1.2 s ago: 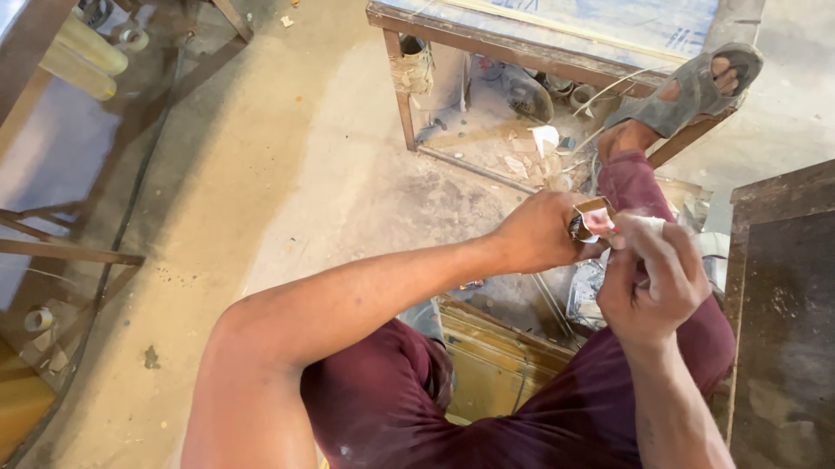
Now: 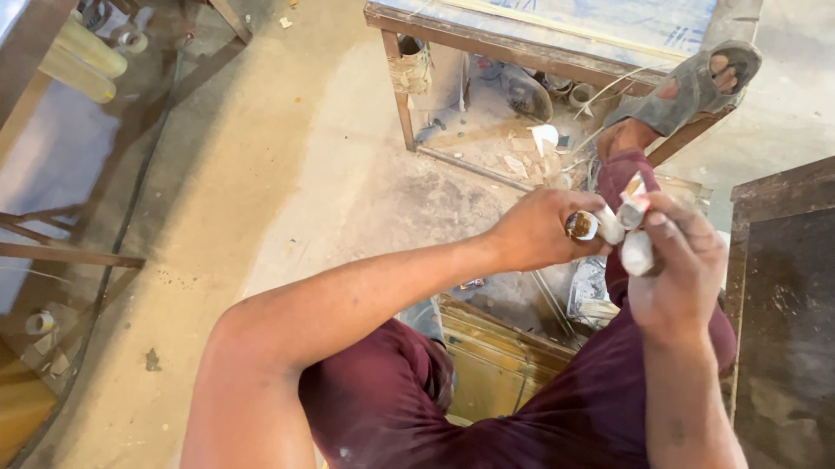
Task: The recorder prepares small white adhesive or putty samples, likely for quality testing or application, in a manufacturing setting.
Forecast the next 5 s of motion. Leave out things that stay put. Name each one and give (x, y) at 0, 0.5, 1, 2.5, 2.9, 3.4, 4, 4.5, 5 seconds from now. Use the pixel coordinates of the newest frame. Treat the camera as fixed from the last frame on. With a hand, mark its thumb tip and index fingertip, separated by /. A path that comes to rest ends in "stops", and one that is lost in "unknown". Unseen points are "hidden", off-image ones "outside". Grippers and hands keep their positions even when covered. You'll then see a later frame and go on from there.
open brown foil pouch: (581, 225) (572, 201) (561, 183) (556, 177) (566, 195) (559, 193) (575, 223) (534, 212) (546, 238)
small white and red sachet: (634, 201) (642, 213) (607, 229) (624, 205) (620, 219) (626, 207) (598, 218) (624, 195) hidden
left hand: (609, 253)/(611, 226) (608, 227)/(609, 198) (610, 202)/(614, 176) (604, 184)/(607, 174) (610, 205)/(609, 184) (593, 206)/(588, 175) (603, 240)/(605, 219) (569, 232)/(552, 199) (529, 253)/(551, 193)
right hand: (655, 219)/(649, 203) (662, 215)/(648, 198) (633, 227)/(631, 216) (653, 228)/(673, 197) (657, 218)/(633, 206) (645, 225)/(641, 197) (620, 227)/(633, 214) (624, 238)/(637, 218) (549, 257)/(563, 234)

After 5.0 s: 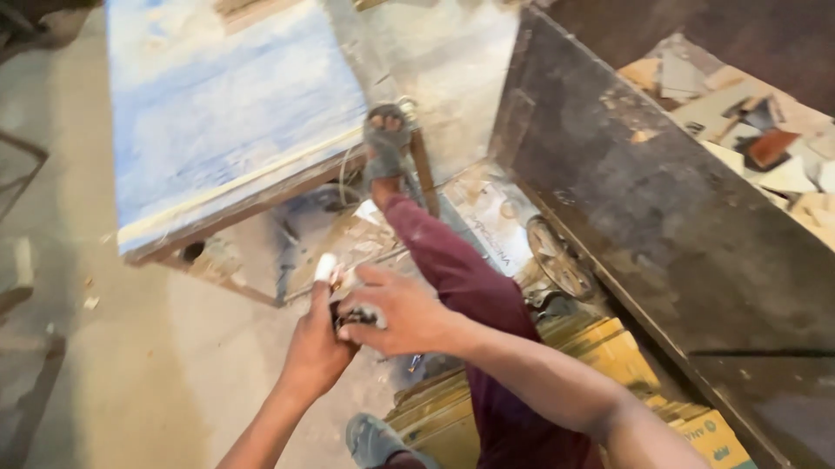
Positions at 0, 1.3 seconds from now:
open brown foil pouch: (347, 317) (325, 335)
left hand: (357, 330)/(329, 278) (310, 355)/(316, 343)
right hand: (349, 337)/(346, 310) (345, 332)/(345, 327)

